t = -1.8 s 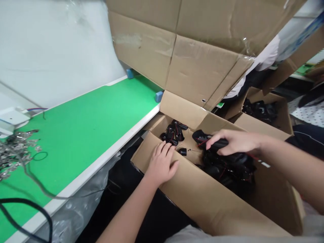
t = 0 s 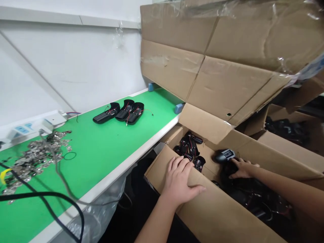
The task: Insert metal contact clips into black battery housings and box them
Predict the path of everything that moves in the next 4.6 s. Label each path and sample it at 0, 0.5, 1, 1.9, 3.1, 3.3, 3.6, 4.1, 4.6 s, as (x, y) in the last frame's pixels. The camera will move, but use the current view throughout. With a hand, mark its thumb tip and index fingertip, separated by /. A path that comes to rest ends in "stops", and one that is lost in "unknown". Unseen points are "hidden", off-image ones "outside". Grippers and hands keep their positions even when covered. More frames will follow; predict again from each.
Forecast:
bunch of black battery housings: (226, 162) (214, 157) (202, 153) (188, 132) (151, 101) stops
bunch of black battery housings: (189, 146) (189, 146) (189, 146) (189, 146) (189, 146) (189, 146) (184, 151) (187, 145) (192, 136)

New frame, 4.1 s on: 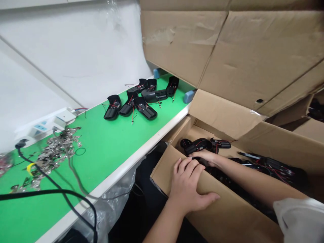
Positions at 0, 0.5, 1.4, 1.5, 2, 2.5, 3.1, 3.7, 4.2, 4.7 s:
bunch of black battery housings: (198, 140) (203, 131) (117, 100) (121, 106) stops
bunch of black battery housings: hidden hidden hidden hidden (194, 156) (194, 156) (181, 103) (151, 89) stops

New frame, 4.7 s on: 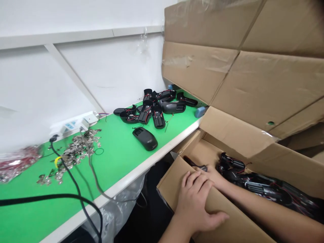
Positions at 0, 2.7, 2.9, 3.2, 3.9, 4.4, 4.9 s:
bunch of black battery housings: (231, 166) hidden (232, 156) (160, 109) (138, 121) (137, 126) (134, 128)
black battery housing with wires: (145, 138) (145, 138) (145, 138) (145, 138) (145, 138) (145, 138) (139, 142)
left hand: (231, 219)/(215, 187) (230, 221)/(214, 187) (230, 223)/(214, 187) (231, 226)/(214, 187) (201, 195)/(204, 179) (199, 193)/(203, 184) (154, 157)/(158, 152)

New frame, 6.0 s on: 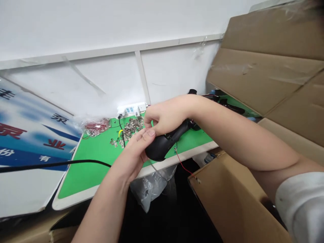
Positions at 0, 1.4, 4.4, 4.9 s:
black battery housing with wires: (161, 144) (126, 151) hidden (125, 150)
left hand: (153, 128)/(160, 130) (115, 148)/(128, 149) unknown
right hand: (151, 137)/(157, 137) (125, 156)/(118, 159) (120, 159)/(123, 158) (121, 157)/(126, 160)

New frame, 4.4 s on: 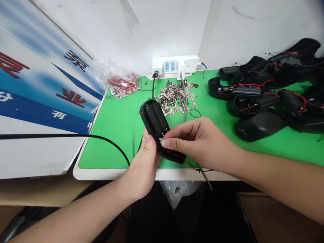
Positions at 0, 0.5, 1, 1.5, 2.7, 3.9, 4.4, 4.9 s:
right hand: (159, 150)/(160, 146) (159, 146)/(165, 150) (159, 147)/(165, 150) (158, 145)/(161, 147) (161, 151)/(169, 147) (165, 149)/(168, 157) (163, 147)/(162, 155) (163, 146)/(161, 154)

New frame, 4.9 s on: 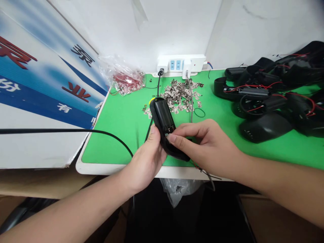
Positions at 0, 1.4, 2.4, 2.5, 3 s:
metal contact clip: (167, 136) (170, 132) (171, 141) stops
left hand: (157, 123)/(182, 119) (163, 123)/(185, 121) (169, 128)/(176, 118) (169, 128)/(176, 118) (161, 135)/(170, 125)
right hand: (168, 142)/(166, 150) (164, 140)/(167, 147) (180, 141)/(179, 152) (180, 140)/(178, 151) (183, 139)/(181, 150)

